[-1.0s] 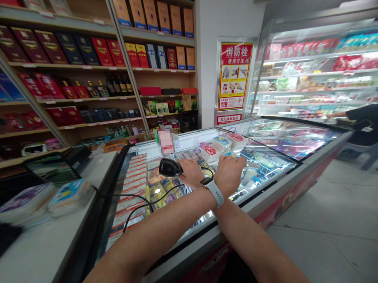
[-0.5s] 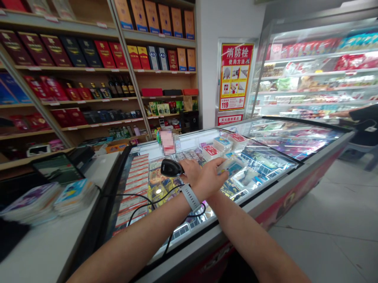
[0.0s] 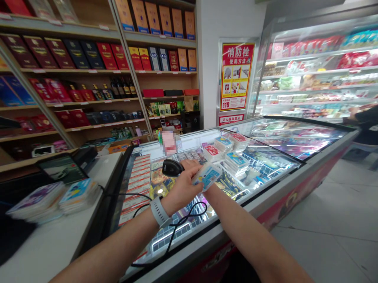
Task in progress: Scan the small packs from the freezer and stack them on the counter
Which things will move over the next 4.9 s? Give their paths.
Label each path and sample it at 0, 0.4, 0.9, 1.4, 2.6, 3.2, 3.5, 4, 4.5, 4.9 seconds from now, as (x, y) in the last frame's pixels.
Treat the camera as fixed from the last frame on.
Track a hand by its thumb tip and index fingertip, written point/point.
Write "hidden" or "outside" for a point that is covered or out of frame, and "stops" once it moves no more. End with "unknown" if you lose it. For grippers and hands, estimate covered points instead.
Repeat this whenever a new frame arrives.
black corded barcode scanner: (172, 167) (174, 166) (175, 164) (178, 161) (179, 159) (178, 160) stops
small clear pack with blue label: (207, 176) (191, 183) (172, 183) (167, 180) (156, 165) (152, 161) (149, 159) stops
left hand: (206, 186)/(212, 174) (188, 194)/(191, 181) (171, 190)/(172, 177) (167, 190)/(163, 175) (155, 175)/(151, 158) (152, 171)/(147, 157) (151, 171)/(143, 156) stops
right hand: (179, 172)/(179, 168) (180, 169)/(180, 166) (184, 171)/(182, 164) (185, 168)/(184, 163) (187, 166)/(185, 158) (185, 167)/(184, 162) (185, 168)/(182, 162) stops

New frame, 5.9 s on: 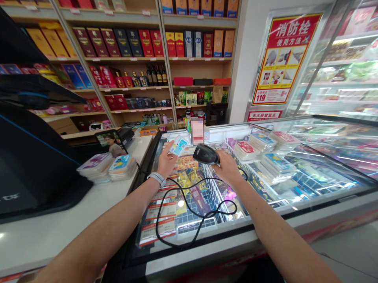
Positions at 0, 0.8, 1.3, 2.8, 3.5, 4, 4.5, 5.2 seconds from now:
small clear pack with blue label: (178, 146) (177, 147) (170, 147) (120, 157) (119, 161) stops
left hand: (180, 157)/(174, 142) (179, 156)/(174, 142) (168, 155)/(163, 141) (122, 169)/(126, 158) (143, 169)/(147, 157) (191, 172)/(199, 160) (262, 187)/(270, 171) (288, 181)/(290, 159)

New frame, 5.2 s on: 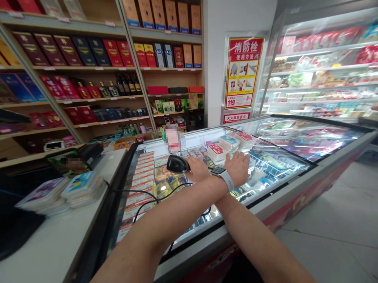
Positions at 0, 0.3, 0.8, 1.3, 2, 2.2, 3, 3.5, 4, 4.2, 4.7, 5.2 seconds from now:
black corded barcode scanner: (178, 164) (179, 165) (178, 165) (178, 165) (179, 165) (179, 165) (181, 161) stops
small clear pack with blue label: (249, 160) (247, 159) (243, 159) (245, 159) (231, 170) (224, 174) (180, 188) (167, 176) (160, 171) (155, 168) (151, 166) (142, 162)
left hand: (249, 173)/(249, 155) (248, 171)/(246, 157) (244, 166)/(245, 164) (249, 164)/(250, 163) (231, 176)/(239, 169) (222, 181)/(230, 174) (182, 195)/(183, 187) (172, 184)/(174, 177) (166, 181)/(165, 168) (161, 175)/(155, 165) (158, 175)/(148, 162) (148, 170)/(137, 156)

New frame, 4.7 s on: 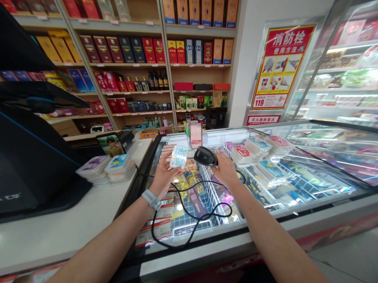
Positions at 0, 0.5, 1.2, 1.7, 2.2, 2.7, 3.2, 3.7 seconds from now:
small clear pack with blue label: (179, 157) (171, 152) (178, 149) stops
left hand: (183, 167)/(173, 153) (173, 161)/(165, 146) (177, 159)/(173, 145) unknown

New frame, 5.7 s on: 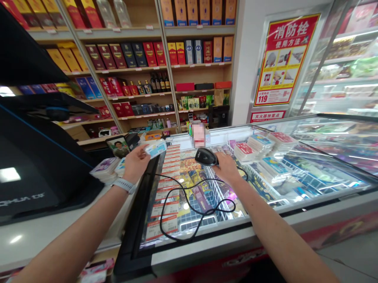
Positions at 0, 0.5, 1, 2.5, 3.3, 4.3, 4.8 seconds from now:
small clear pack with blue label: (157, 149) (105, 154) (107, 162) stops
left hand: (151, 156)/(149, 144) (96, 163)/(99, 151) (100, 169)/(108, 160) (150, 191)/(159, 187) (180, 184)/(187, 177) unknown

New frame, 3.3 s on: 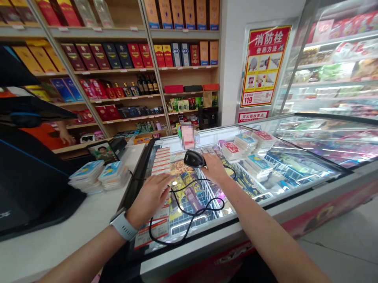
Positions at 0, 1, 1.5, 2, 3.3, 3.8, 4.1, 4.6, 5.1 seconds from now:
small clear pack with red label: (232, 148) (232, 148) (232, 148) (231, 148) hidden (234, 162) (223, 172) (197, 166) (179, 163)

